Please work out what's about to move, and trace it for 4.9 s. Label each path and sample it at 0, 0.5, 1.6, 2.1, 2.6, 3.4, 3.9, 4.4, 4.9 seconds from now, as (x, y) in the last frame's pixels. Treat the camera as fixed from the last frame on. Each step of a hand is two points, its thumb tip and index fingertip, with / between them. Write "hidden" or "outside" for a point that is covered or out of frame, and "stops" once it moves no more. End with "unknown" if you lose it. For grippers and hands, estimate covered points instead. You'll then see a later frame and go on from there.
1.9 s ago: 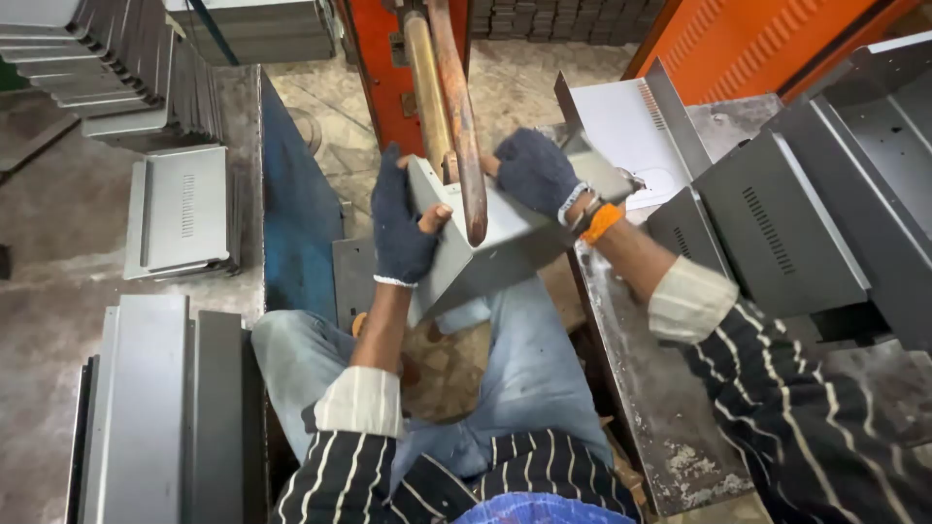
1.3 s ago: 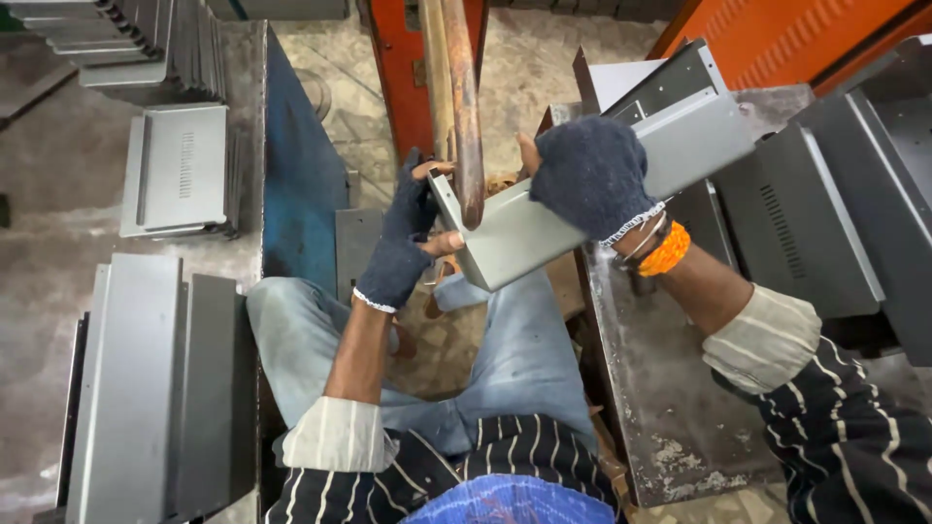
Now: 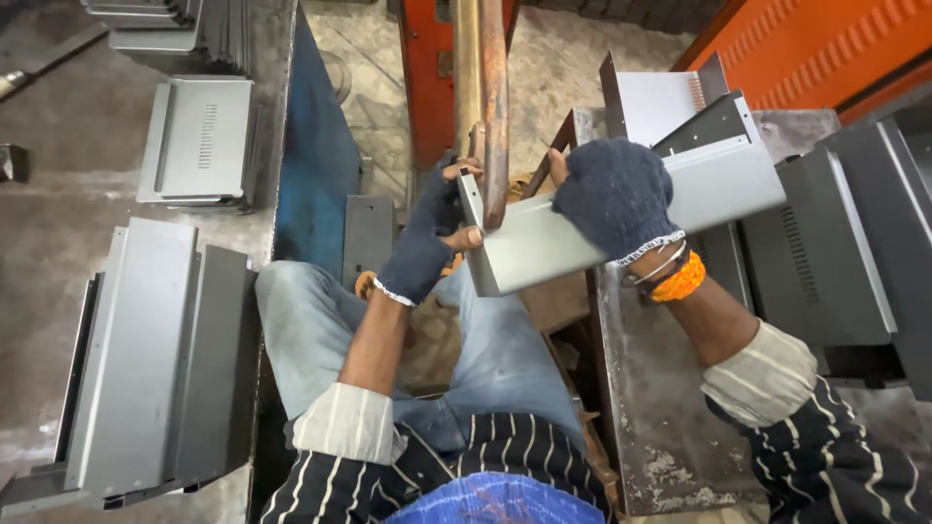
grey sheet-metal enclosure with vented ends: (619, 196) (621, 192) (603, 177) (613, 223) (499, 297) (350, 191) (348, 166) (343, 159) (346, 169)
left hand: (485, 239)/(475, 171) (487, 237)/(477, 171) (426, 162)/(459, 138) (389, 205)/(452, 175) (351, 265)/(370, 266) (467, 182)/(421, 201) (442, 153)/(419, 164) (441, 157)/(422, 162) (444, 170)/(434, 167)
right hand: (549, 163)/(578, 186) (547, 161)/(576, 191) (556, 171)/(573, 171) (535, 187)/(562, 211) (595, 265)/(575, 274) (514, 289)/(551, 204) (496, 250)/(524, 178) stops

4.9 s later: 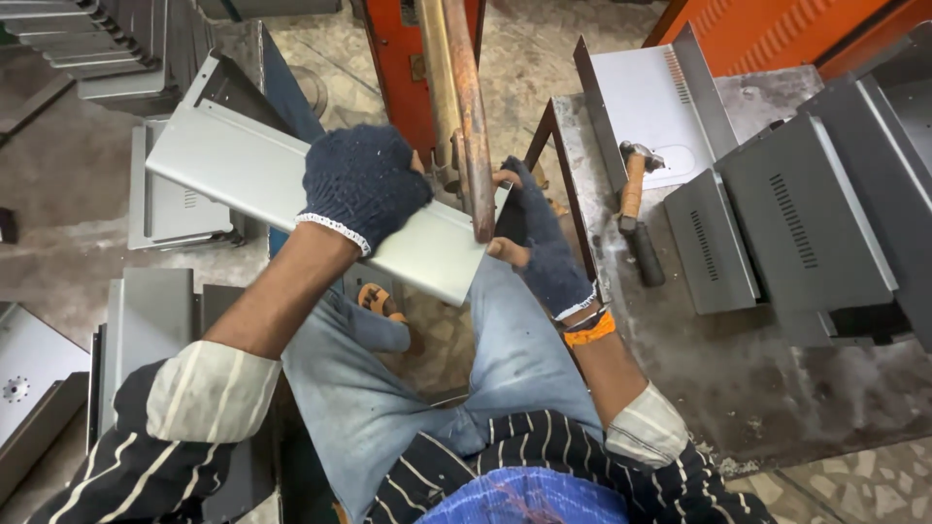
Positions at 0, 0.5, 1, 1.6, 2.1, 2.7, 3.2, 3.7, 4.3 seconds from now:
grey sheet-metal enclosure with vented ends: (320, 192) (325, 196) (325, 173) (341, 169) (342, 190) (340, 243) (382, 325) (407, 322) (425, 324)
ball-peen hammer with wooden handle: (632, 183) (632, 183) (632, 183) (632, 183) (632, 183) (632, 183) (632, 183) (633, 170) (632, 338)
left hand: (417, 179)/(407, 177) (417, 164)/(402, 174) (420, 143)/(406, 150) (430, 149)/(413, 147) (430, 172)/(412, 168) (432, 220)/(419, 215) (449, 246)/(429, 269) (450, 247)/(436, 277) (450, 255)/(441, 282)
right hand: (480, 247)/(499, 175) (479, 255)/(495, 183) (493, 210)/(494, 164) (504, 204)/(508, 144) (495, 232)/(497, 194) (507, 264)/(516, 189) (549, 238)/(568, 194) (620, 197)/(646, 187) (615, 318)/(609, 314)

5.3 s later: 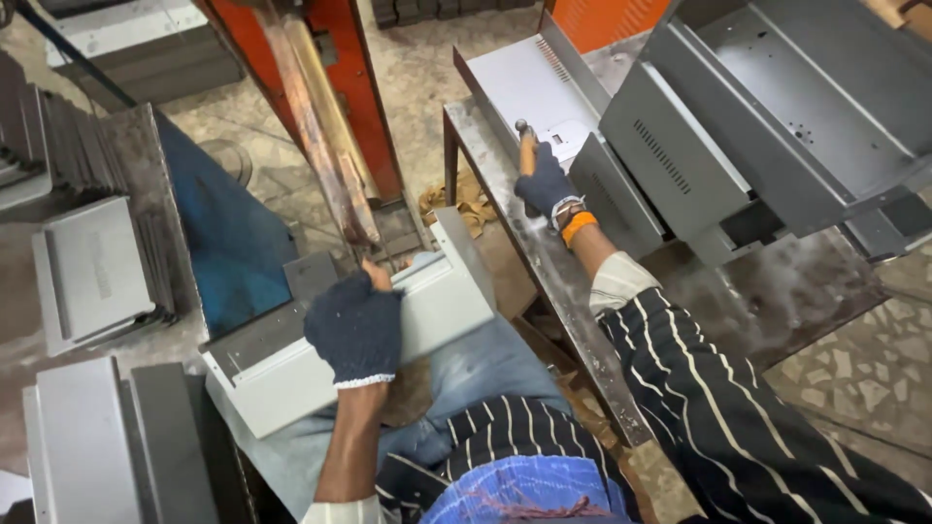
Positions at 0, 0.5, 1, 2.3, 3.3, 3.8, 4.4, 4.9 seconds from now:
grey sheet-metal enclosure with vented ends: (354, 327) (385, 315) (426, 332) (862, 21) stops
ball-peen hammer with wooden handle: (529, 157) (532, 164) (561, 184) stops
flat file with black handle: (542, 208) (542, 208) (542, 208) (542, 208) (558, 192) (537, 149) (378, 241) (355, 245)
left hand: (378, 266)/(372, 294) (395, 252)/(401, 271) (448, 264)/(444, 281) (574, 233)/(585, 211) (522, 231)/(514, 218) (494, 244)/(489, 238) (287, 177)/(315, 163) (326, 171)/(332, 156)
right hand: (518, 177)/(538, 149) (529, 201)/(531, 170) (528, 198)/(518, 192) (689, 78)/(692, 49) (549, 219)/(558, 181) (560, 196)/(545, 197) (452, 336)/(444, 352) (436, 349)/(404, 335)

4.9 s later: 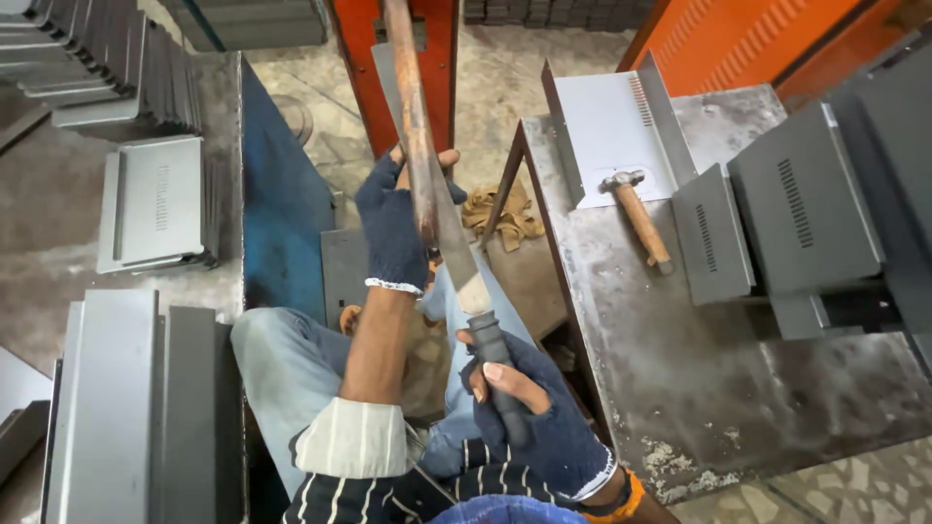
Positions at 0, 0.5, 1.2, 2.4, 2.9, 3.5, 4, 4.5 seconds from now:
flat file with black handle: (451, 247) (432, 254) (428, 281) (534, 245) (598, 212) (546, 270) stops
large folded grey panel with keyholes: (114, 410) (114, 410) (114, 410) (114, 410) (114, 410) (114, 410) (20, 426) (123, 274)
left hand: (418, 158)/(427, 145) (407, 157)/(424, 144) (400, 145)/(432, 131) (388, 202)/(388, 187) (505, 281)/(498, 273) (233, 330)/(177, 312) (111, 411)/(35, 404) (85, 378)/(21, 378)
right hand: (495, 367)/(461, 342) (461, 353)/(432, 327) (457, 291)/(423, 309) (538, 288)/(519, 297) (599, 237)/(603, 231) (332, 369)/(310, 331) (197, 394)/(105, 358) (310, 324)/(349, 219)

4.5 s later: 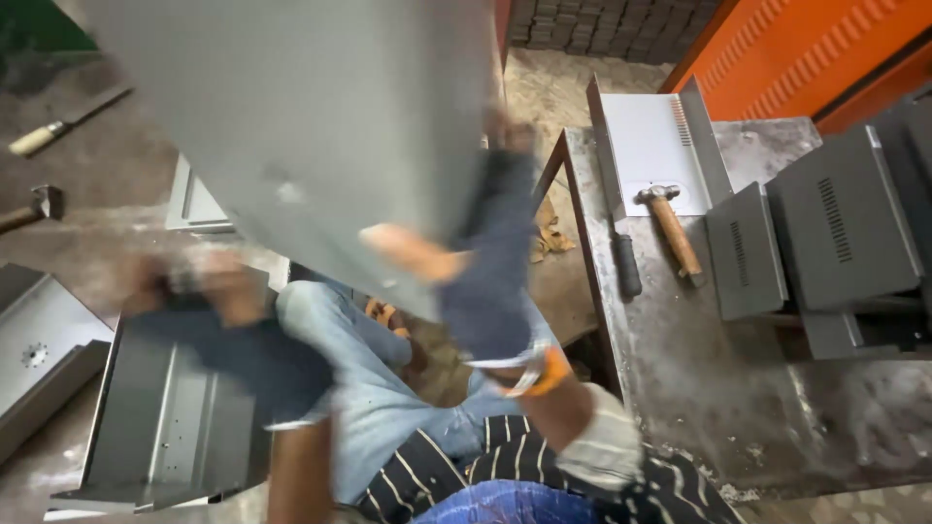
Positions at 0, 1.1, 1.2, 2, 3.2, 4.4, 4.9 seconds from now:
large folded grey panel with keyholes: (328, 131) (532, 172) (531, 168) (533, 166) (540, 157) (563, 96) (552, 98)
small grey vented end plate: (197, 201) (197, 201) (197, 201) (330, 172) (432, 213) (463, 109) (446, 121)
left hand: (212, 266)/(158, 262) (315, 182)/(311, 171) (278, 168)/(252, 138) (343, 236)/(337, 214) (422, 240)/(459, 227) (502, 241)/(441, 165) (501, 254)/(440, 174)
right hand: (413, 231)/(442, 161) (526, 274)/(521, 257) (527, 267)/(521, 256) (513, 273)/(523, 246) (521, 263)/(517, 250) (539, 171)/(532, 166) (534, 179)/(532, 171)

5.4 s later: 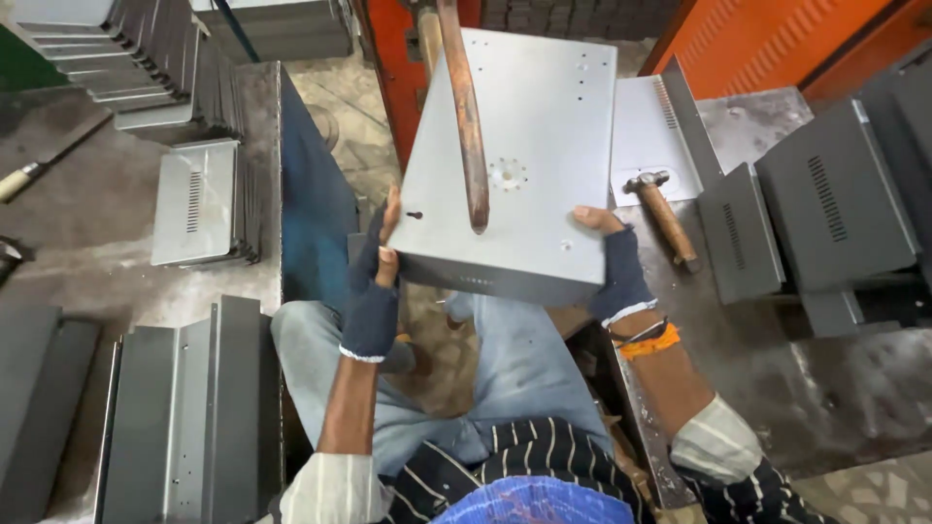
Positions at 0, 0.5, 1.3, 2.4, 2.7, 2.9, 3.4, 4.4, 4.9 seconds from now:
large folded grey panel with keyholes: (510, 163) (540, 144) (540, 143) (524, 141) (496, 143) (469, 131) (448, 135) (520, 227) (587, 181)
small grey vented end plate: (492, 281) (534, 259) (536, 260) (529, 253) (498, 259) (468, 253) (438, 250) (457, 248) (466, 240)
left hand: (390, 246)/(394, 201) (437, 234)/(452, 223) (442, 242)/(452, 224) (435, 251)/(430, 223) (398, 257)/(401, 233) (369, 252)/(389, 241) (341, 243)/(361, 247) (460, 204)/(429, 178) (483, 233)/(452, 177)
right hand: (583, 212)/(560, 210) (618, 191)/(594, 180) (619, 184)/(601, 172) (608, 169)/(580, 165) (582, 181)/(563, 175) (563, 186)/(548, 179) (532, 181)/(515, 177) (500, 169)/(496, 136) (517, 153)/(544, 182)

